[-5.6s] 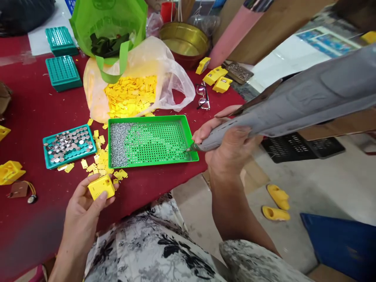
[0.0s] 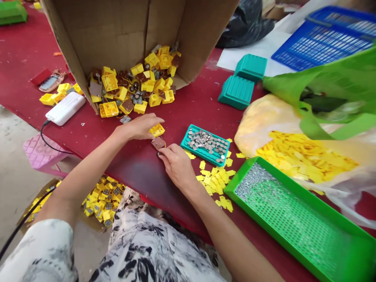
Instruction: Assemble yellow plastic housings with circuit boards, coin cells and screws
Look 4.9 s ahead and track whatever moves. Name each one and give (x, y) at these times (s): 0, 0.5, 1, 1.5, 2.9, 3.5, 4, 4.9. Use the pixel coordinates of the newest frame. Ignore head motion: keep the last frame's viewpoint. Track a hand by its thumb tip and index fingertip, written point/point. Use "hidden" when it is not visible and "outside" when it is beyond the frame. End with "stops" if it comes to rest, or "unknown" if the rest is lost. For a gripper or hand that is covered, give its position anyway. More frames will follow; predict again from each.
yellow plastic housing: (157, 130) (158, 163) (156, 179) (167, 186) (178, 195) (179, 192) (180, 190) (189, 219)
circuit board with wired speaker: (159, 143) (170, 174) (171, 180) (177, 177) (176, 165) (172, 165) (174, 171) (189, 188)
left hand: (153, 136)/(164, 124) (160, 171)/(161, 157) (152, 166)/(150, 171) (160, 177)/(167, 180) (173, 188)/(180, 177) (182, 196)/(182, 177) (191, 196)/(185, 181) (200, 229)/(202, 210)
right hand: (161, 153)/(157, 153) (189, 179)/(178, 172) (180, 179)/(179, 182) (196, 172)/(191, 174) (199, 177)/(194, 176) (190, 198)/(182, 197) (192, 200)/(183, 199) (192, 173)/(188, 186)

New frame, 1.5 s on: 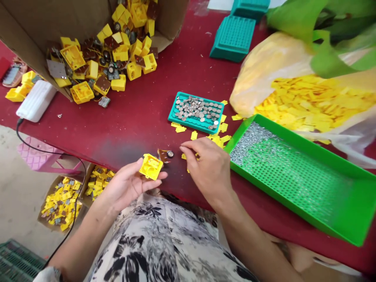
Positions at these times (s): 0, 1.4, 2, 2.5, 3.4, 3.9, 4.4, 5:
yellow plastic housing: (151, 167) (163, 173) (162, 170) (163, 168) (176, 195) (168, 185) (155, 177) (173, 186)
circuit board with wired speaker: (162, 155) (158, 143) (155, 145) (158, 149) (175, 164) (173, 159) (159, 185) (177, 197)
left hand: (144, 158)/(152, 160) (157, 167)/(166, 154) (165, 174)/(166, 154) (174, 172)/(170, 158) (186, 203)/(189, 183) (182, 189)/(177, 175) (149, 172)/(166, 164) (180, 190)/(180, 171)
right hand: (182, 146)/(178, 149) (180, 151)/(175, 151) (175, 174)/(168, 175) (177, 176)/(169, 177) (174, 148)/(174, 163) (171, 147)/(165, 146) (168, 187)/(160, 188) (192, 200)/(176, 198)

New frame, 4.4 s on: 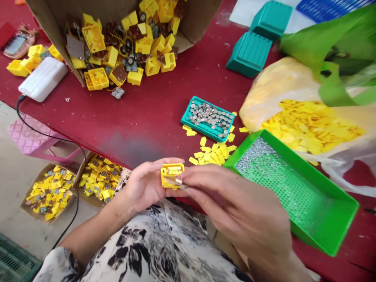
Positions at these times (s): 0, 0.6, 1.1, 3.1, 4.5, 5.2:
yellow plastic housing: (172, 175) (189, 185) (190, 188) (191, 188) (223, 188) (215, 184)
circuit board with wired speaker: (175, 183) (193, 196) (199, 191) (191, 190) (222, 189) (219, 187)
left hand: (167, 168)/(182, 163) (198, 190)/(196, 171) (200, 201)/(199, 171) (202, 201)/(207, 176) (232, 193)/(232, 175) (217, 199)/(226, 172)
right hand: (187, 185)/(181, 185) (212, 201)/(196, 197) (211, 189)/(209, 191) (202, 185)/(190, 185) unknown

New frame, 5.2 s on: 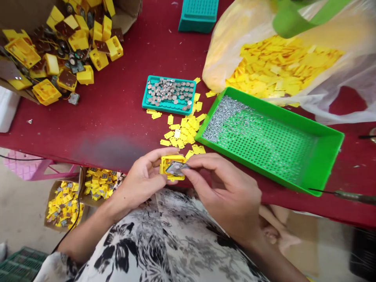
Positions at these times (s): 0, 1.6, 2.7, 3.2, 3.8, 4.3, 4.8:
yellow plastic housing: (173, 167) (169, 168) (185, 153) stops
circuit board with wired speaker: (176, 168) (168, 170) (185, 154) stops
left hand: (176, 181)/(180, 152) (176, 171)/(177, 154) (192, 151)/(184, 137) (197, 148)/(187, 132) (194, 147)/(185, 132) (193, 146)/(185, 130) (191, 148)/(183, 133)
right hand: (186, 167)/(188, 169) (183, 169)/(173, 170) unknown

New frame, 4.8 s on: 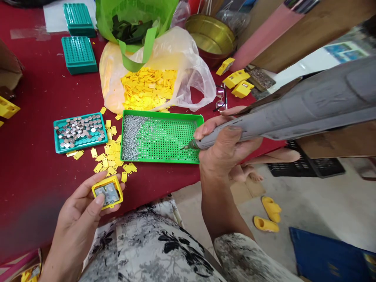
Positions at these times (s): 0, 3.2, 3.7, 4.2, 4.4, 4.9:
grey electric screwdriver: (291, 110) hidden hidden (148, 247) stops
yellow plastic housing: (108, 193) (137, 198) (90, 188) (70, 199) (63, 202) (60, 200)
circuit board with wired speaker: (108, 193) (137, 199) (91, 188) (67, 199) (60, 201) hidden
left hand: (106, 192)/(104, 173) (129, 197)/(140, 180) (88, 189)/(88, 177) (71, 196)/(78, 182) (60, 199)/(69, 178) (49, 195)/(65, 182)

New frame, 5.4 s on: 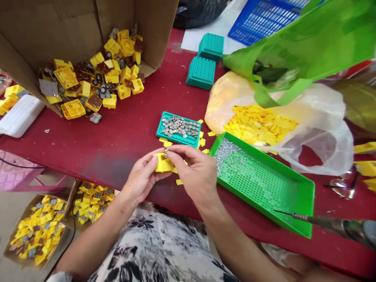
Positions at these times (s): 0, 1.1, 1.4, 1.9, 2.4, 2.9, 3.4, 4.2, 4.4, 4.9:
yellow plastic housing: (163, 162) (165, 166) (161, 161) (161, 161) (157, 158) (159, 159) (162, 162) (162, 162) (158, 165) (173, 174)
silver coin cell: hidden hidden hidden hidden hidden (191, 142) (164, 160) hidden hidden hidden
left hand: (163, 156)/(166, 151) (168, 161)/(168, 152) (160, 156)/(163, 150) (157, 154)/(161, 149) (153, 152)/(158, 145) (156, 153)/(160, 145) (160, 157)/(163, 149) (161, 159)/(165, 150) (163, 160)/(164, 152) (178, 173)/(177, 162)
right hand: (169, 152)/(164, 151) (162, 152)/(160, 156) (163, 152)/(162, 156) (195, 134)/(195, 138) (196, 135)/(192, 137) (191, 141)/(188, 143) (164, 159)/(165, 160) (162, 160)/(173, 159) (178, 154)/(184, 159) (194, 185)/(193, 184)

